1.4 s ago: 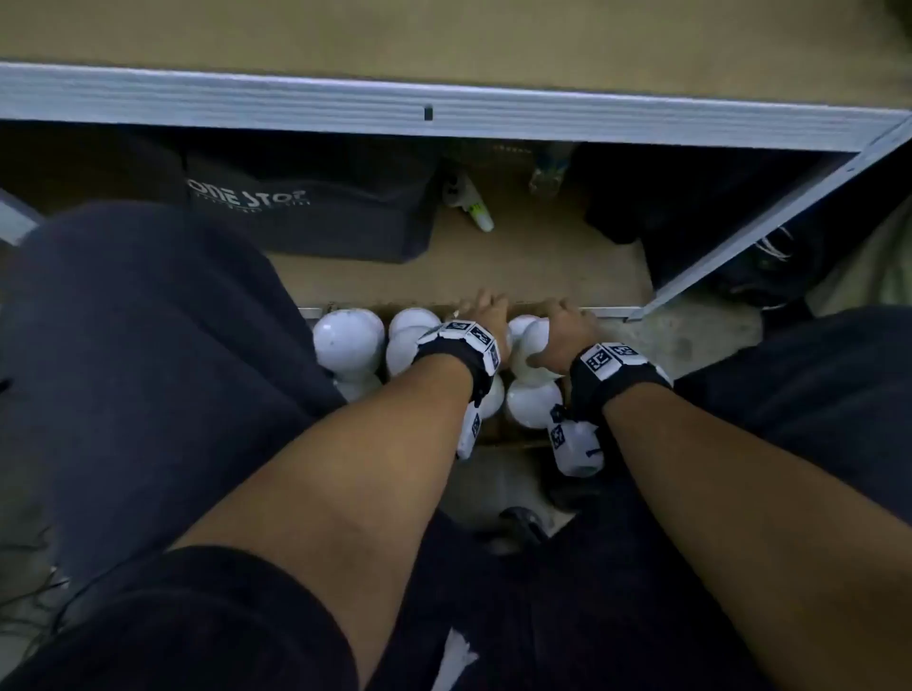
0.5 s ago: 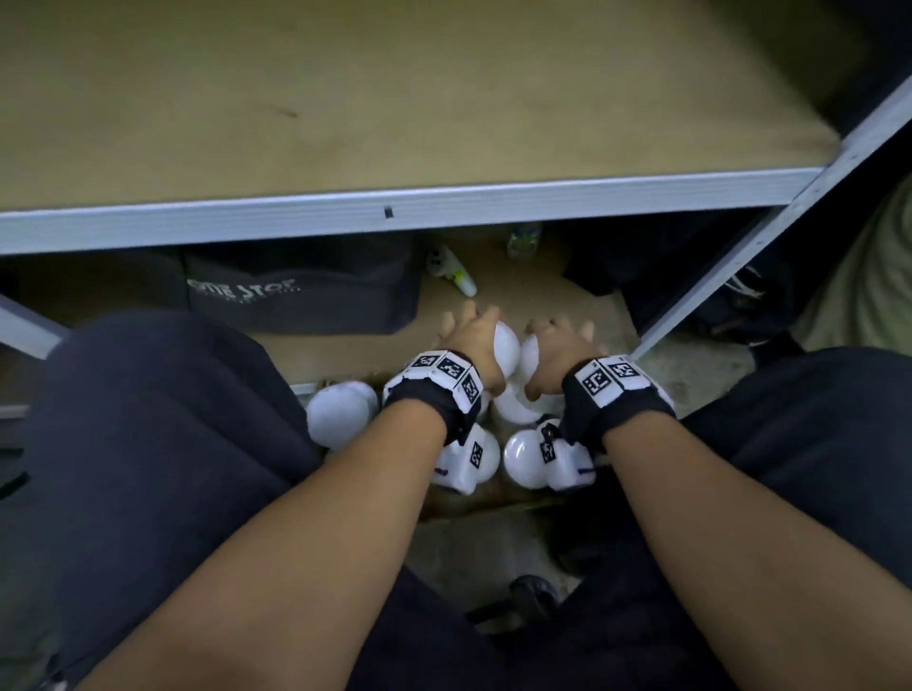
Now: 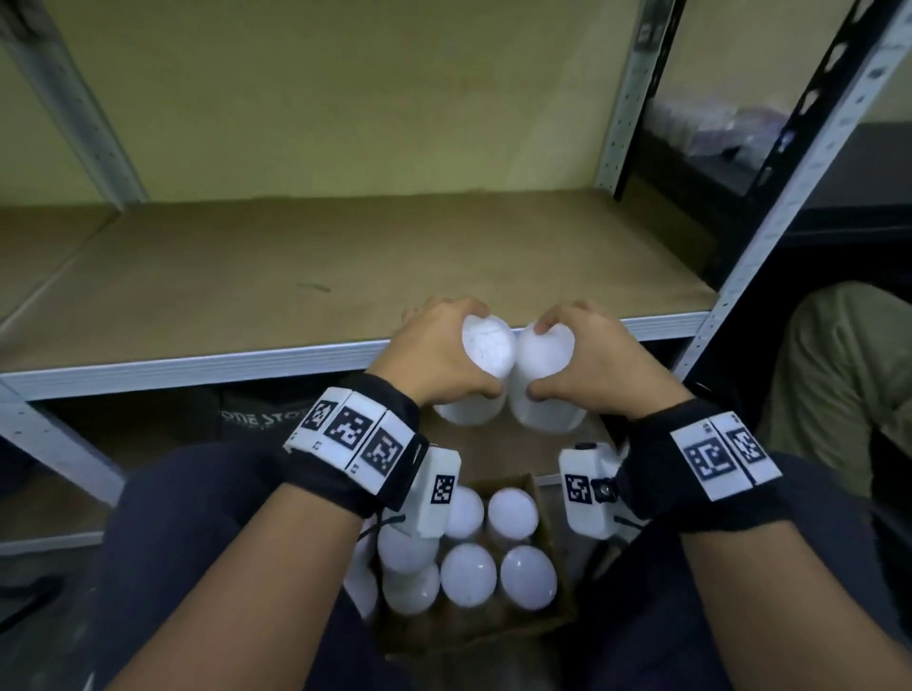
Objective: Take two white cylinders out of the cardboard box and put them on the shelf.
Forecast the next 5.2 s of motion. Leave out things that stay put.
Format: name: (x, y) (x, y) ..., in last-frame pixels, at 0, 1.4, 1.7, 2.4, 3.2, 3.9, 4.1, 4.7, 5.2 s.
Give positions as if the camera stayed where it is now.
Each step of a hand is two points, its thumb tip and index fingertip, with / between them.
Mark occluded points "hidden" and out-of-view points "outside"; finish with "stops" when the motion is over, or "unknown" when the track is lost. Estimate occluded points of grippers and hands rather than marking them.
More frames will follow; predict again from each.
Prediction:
white cylinder: (477, 368) (453, 278) (455, 275) (467, 226) (473, 183) (466, 180) stops
white cylinder: (546, 375) (513, 276) (514, 274) (514, 223) (509, 179) stops
left hand: (498, 387)/(491, 314) (451, 267)/(459, 257) (438, 255)/(457, 253) (459, 209)/(470, 208) (467, 167)/(476, 166) (466, 188)/(463, 165) (447, 216)/(445, 192) (387, 391)/(382, 368) (354, 523)/(356, 488)
right hand: (528, 394)/(535, 334) (528, 269)/(519, 256) (532, 258)/(521, 251) (528, 208)/(521, 211) (528, 171)/(516, 162) (506, 198)/(508, 175) (491, 223)/(491, 207) (427, 385)/(426, 370) (397, 496)/(403, 472)

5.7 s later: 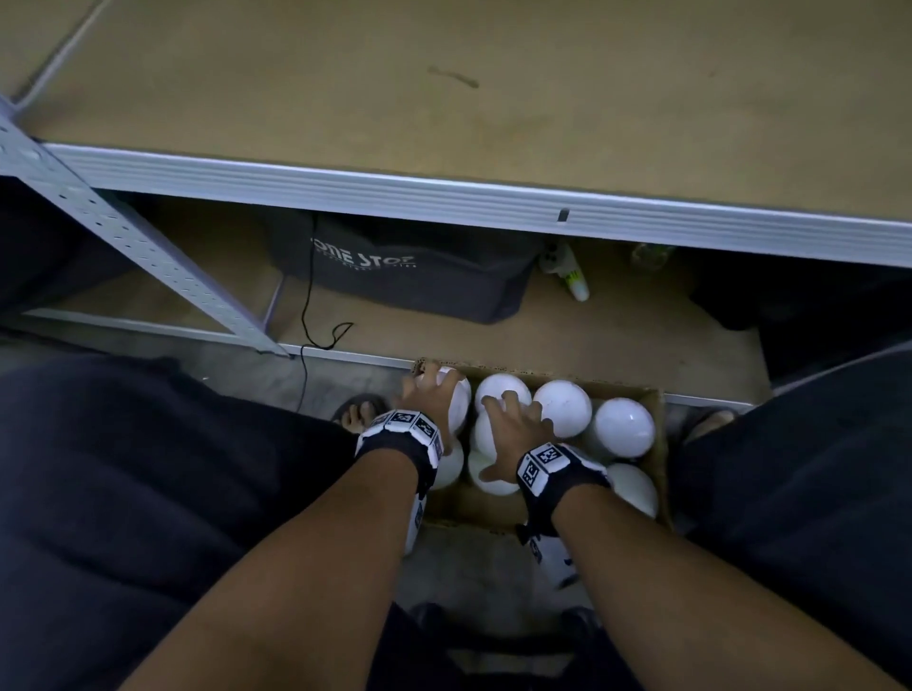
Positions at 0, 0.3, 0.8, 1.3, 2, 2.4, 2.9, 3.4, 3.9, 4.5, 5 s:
white cylinder: (450, 403) (452, 404) (494, 350) (592, 174) (588, 85) (596, 85) (576, 9) outside outside outside outside
white cylinder: (493, 433) (496, 428) (552, 351) (772, 158) (718, 96) (729, 96) (689, 12) outside outside outside outside
left hand: (448, 455)/(456, 380) (446, 442)/(456, 380) (491, 394)/(507, 316) (642, 207)/(653, 37) (626, 102)/(625, 9) (586, 64)/(617, 40) outside outside outside outside (684, 27)/outside
right hand: (483, 477)/(486, 404) (492, 467)/(492, 400) (544, 391)/(540, 300) (703, 219)/(787, 6) (667, 132)/(722, 12) (796, 81)/(743, 79) outside outside outside outside (761, 61)/(763, 0)

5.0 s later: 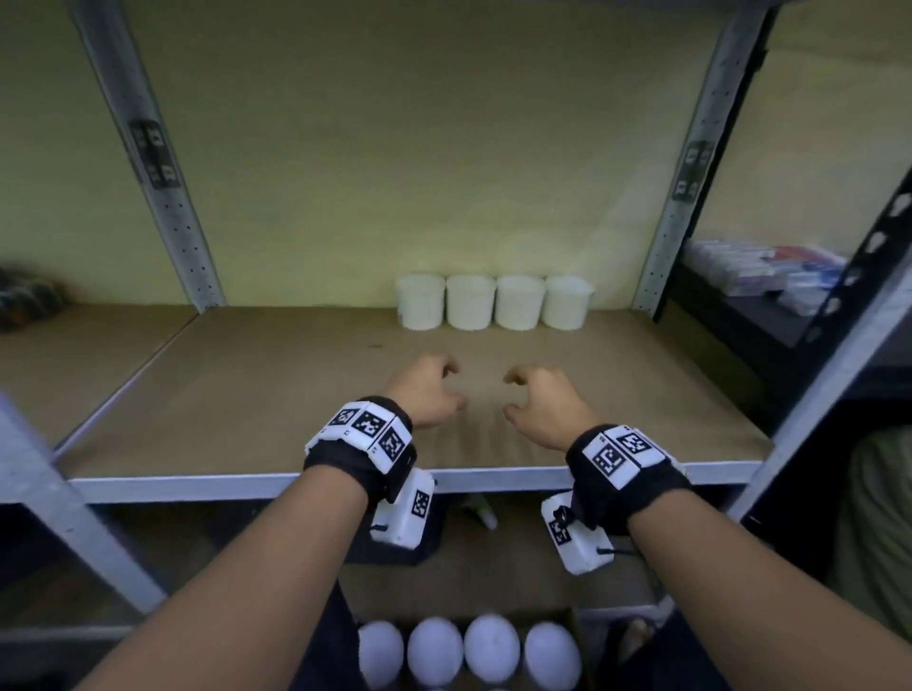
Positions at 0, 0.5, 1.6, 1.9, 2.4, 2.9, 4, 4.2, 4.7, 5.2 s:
white cylinder: outside outside outside outside (515, 679) (537, 556) (451, 411) (451, 412) (441, 409) (360, 372)
white cylinder: outside outside outside outside (553, 683) (589, 547) (508, 414) (511, 412) (500, 409) (413, 366)
left hand: (467, 397)/(458, 367) (501, 569)/(496, 540) outside outside outside/(522, 641) (551, 589)/(555, 501) (470, 419)/(456, 386) (465, 417)/(457, 385) (437, 401)/(451, 400) (349, 364)/(363, 361)
right hand: (507, 406)/(505, 377) (547, 561)/(546, 534) outside outside (556, 690)/(553, 646) (595, 590)/(579, 512) (494, 420)/(501, 383) (499, 415)/(508, 380) (518, 405)/(506, 396) (430, 360)/(416, 356)

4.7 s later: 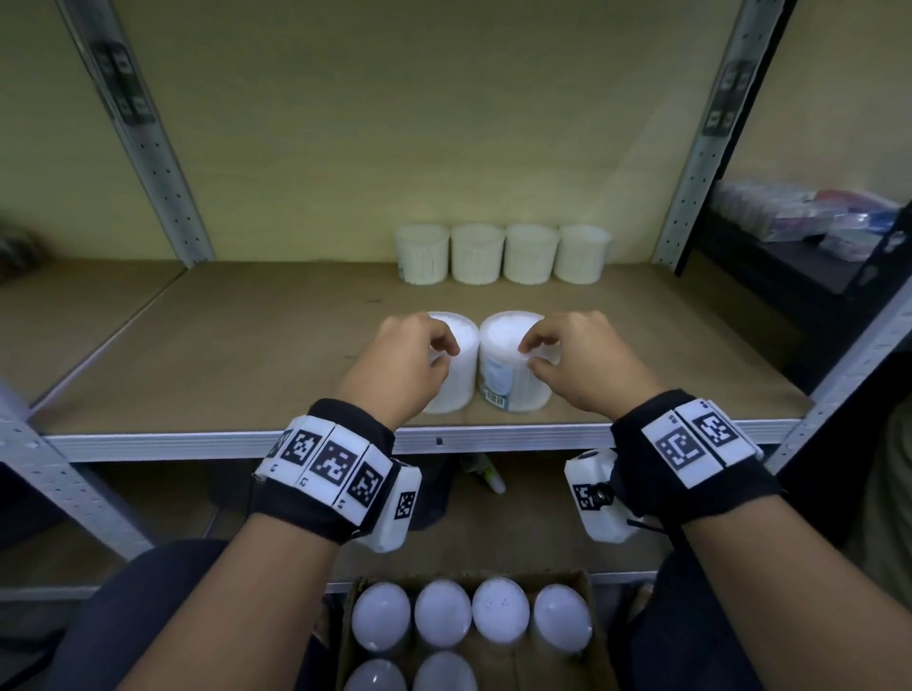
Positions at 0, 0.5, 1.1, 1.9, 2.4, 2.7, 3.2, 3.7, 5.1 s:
white cylinder: (447, 360) (359, 324) (325, 279) (328, 252) stops
white cylinder: (513, 360) (418, 317) (373, 271) (369, 252) (377, 253) stops
white cylinder: (375, 677) (375, 677) (375, 677) (375, 677) (375, 677) (375, 677) (375, 677) (375, 677) (399, 665)
left hand: (443, 349)/(458, 349) (345, 312)/(361, 309) (311, 262)/(325, 265) (316, 235)/(327, 236) (331, 296)/(328, 271) (356, 355)/(352, 329) (392, 509)/(391, 488) (412, 625)/(413, 601) outside/(402, 633)
right hand: (533, 354)/(520, 345) (435, 308)/(419, 305) (385, 256)/(375, 255) (383, 240)/(377, 238) (388, 294)/(392, 289) (403, 359)/(405, 348) (432, 497)/(429, 480) (437, 617)/(440, 600) outside/(433, 639)

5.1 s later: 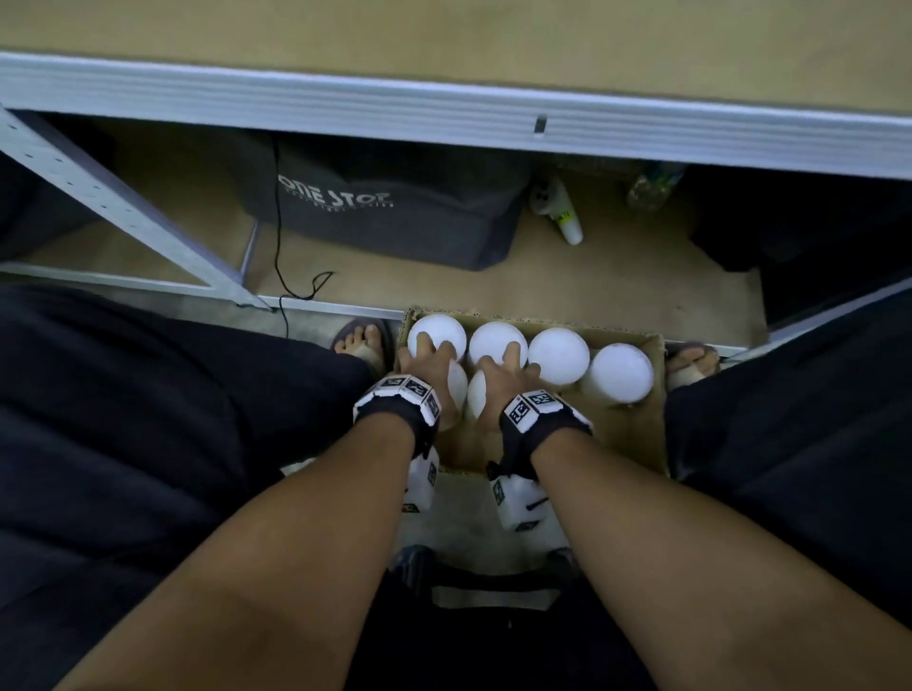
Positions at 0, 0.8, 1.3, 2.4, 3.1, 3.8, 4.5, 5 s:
white cylinder: (447, 388) (550, 218) outside outside outside outside outside outside
white cylinder: (486, 395) (646, 241) outside outside outside outside outside outside
left hand: (450, 421)/(451, 362) (579, 270)/(598, 124) outside outside outside outside outside outside
right hand: (482, 419)/(482, 372) (624, 298)/(636, 152) outside outside outside outside outside outside

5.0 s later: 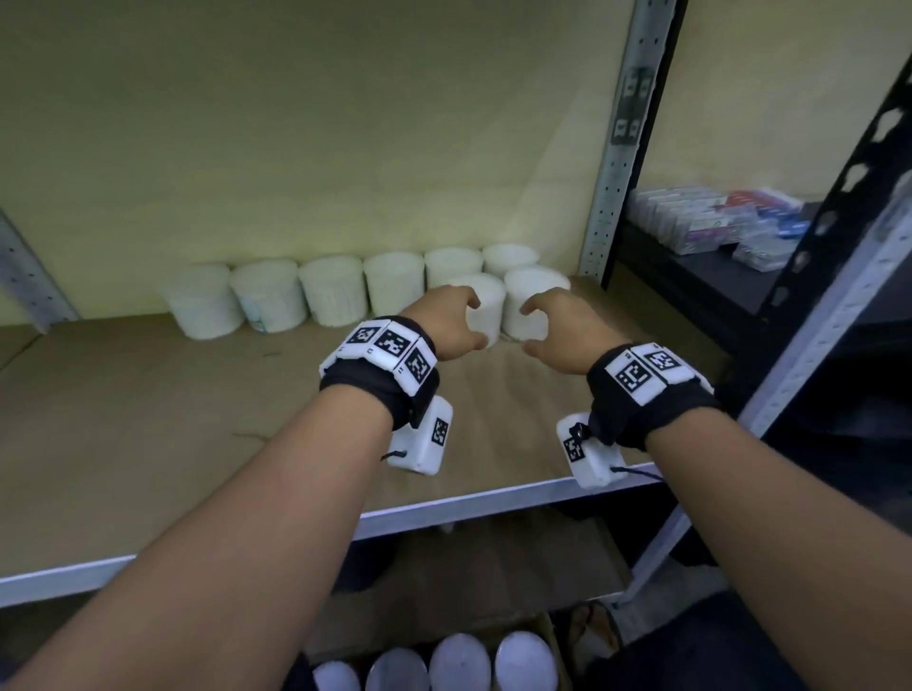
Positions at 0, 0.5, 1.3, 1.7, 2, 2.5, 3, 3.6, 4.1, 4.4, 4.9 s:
white cylinder: (460, 664) (460, 664) (460, 664) (471, 668) (468, 674) (467, 676) (480, 639) (451, 545) (345, 461) (331, 448) (326, 453)
white cylinder: (524, 663) (524, 663) (524, 663) (518, 666) (519, 669) (519, 670) (522, 626) (533, 525) (423, 438) (406, 432) (408, 434)
left hand: (487, 334)/(475, 294) (487, 481)/(480, 451) outside/(466, 639) (475, 685)/(479, 641) outside/(481, 637) outside/(481, 644) outside/(486, 615) (469, 652)/(477, 526) (353, 509)/(330, 457) (334, 488)/(314, 440) (308, 488)/(312, 456)
right hand: (525, 342)/(523, 306) (535, 481)/(528, 461) (520, 666)/(528, 634) (501, 690)/(509, 635) outside/(506, 640) outside/(511, 641) (520, 669)/(515, 604) (506, 619)/(513, 477) (377, 484)/(395, 421) (370, 458)/(383, 408) (405, 456)/(398, 421)

